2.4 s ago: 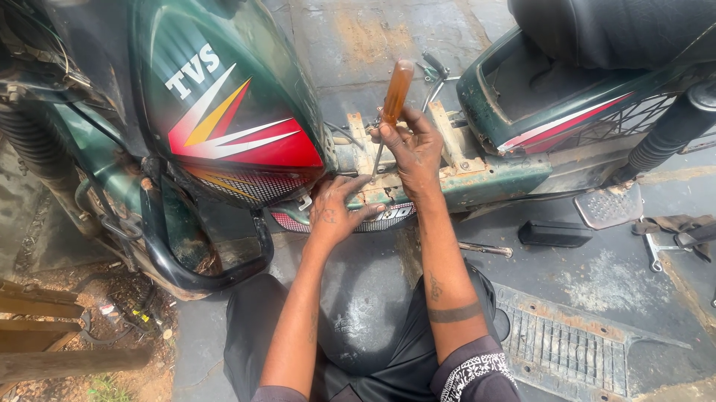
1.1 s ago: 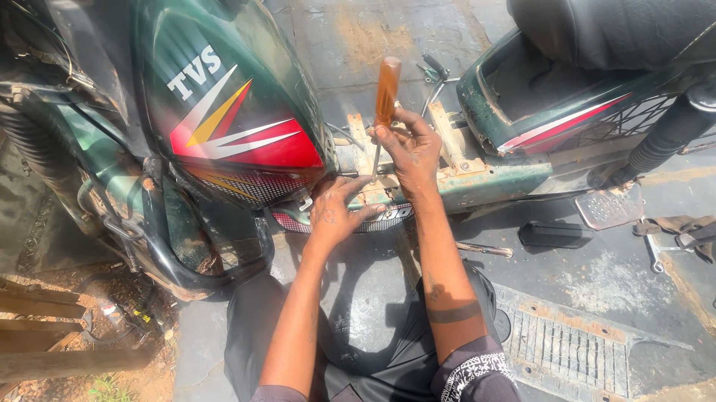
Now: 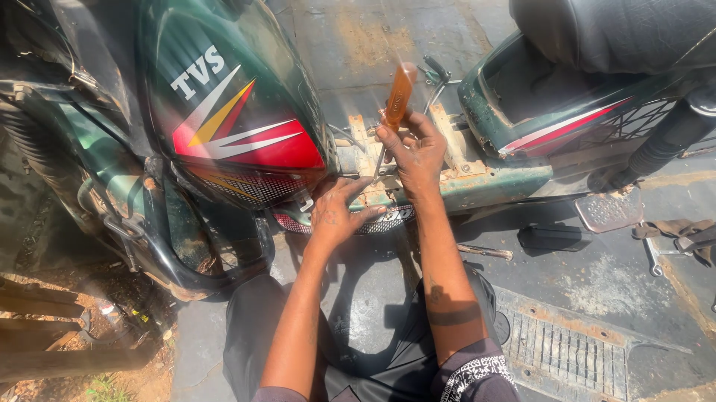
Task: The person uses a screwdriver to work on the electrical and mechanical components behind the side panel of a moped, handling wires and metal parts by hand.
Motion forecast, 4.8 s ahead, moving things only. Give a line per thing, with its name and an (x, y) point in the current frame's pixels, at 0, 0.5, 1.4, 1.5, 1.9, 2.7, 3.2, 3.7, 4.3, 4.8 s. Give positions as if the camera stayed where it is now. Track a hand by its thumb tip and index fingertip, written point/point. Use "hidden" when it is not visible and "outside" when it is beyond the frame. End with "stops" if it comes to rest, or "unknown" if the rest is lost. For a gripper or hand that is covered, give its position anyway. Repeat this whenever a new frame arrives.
orange-handled screwdriver: (395, 112) (403, 110) (398, 110) (398, 109) (395, 107) (391, 112) (390, 113) (391, 109) (386, 111) (380, 113)

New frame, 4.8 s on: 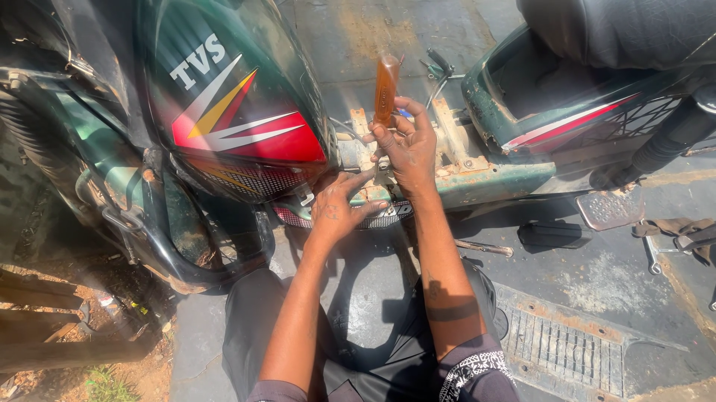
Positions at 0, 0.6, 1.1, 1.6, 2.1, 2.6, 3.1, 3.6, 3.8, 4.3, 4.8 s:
right hand: (381, 128)/(390, 104) (387, 121)/(389, 101) (380, 125)/(391, 105) (382, 123)/(389, 115) (385, 122)/(389, 105) (383, 123)/(390, 107) (387, 119)/(386, 104) (386, 121)/(392, 105) (391, 118)/(388, 105) (383, 123)/(387, 106) (385, 121)/(388, 106)

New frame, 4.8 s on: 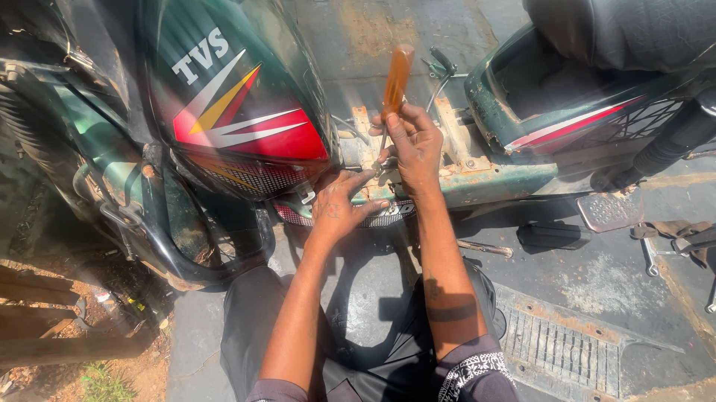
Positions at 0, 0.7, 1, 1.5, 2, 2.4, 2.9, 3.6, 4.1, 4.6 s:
left hand: (387, 207)/(373, 170) (388, 207)/(372, 171) (387, 208)/(374, 170) (388, 207)/(373, 172) (387, 207)/(373, 172) (388, 207)/(374, 171) (388, 207)/(372, 171) (387, 208)/(371, 171) (386, 207)/(372, 171) (369, 183)/(351, 159)

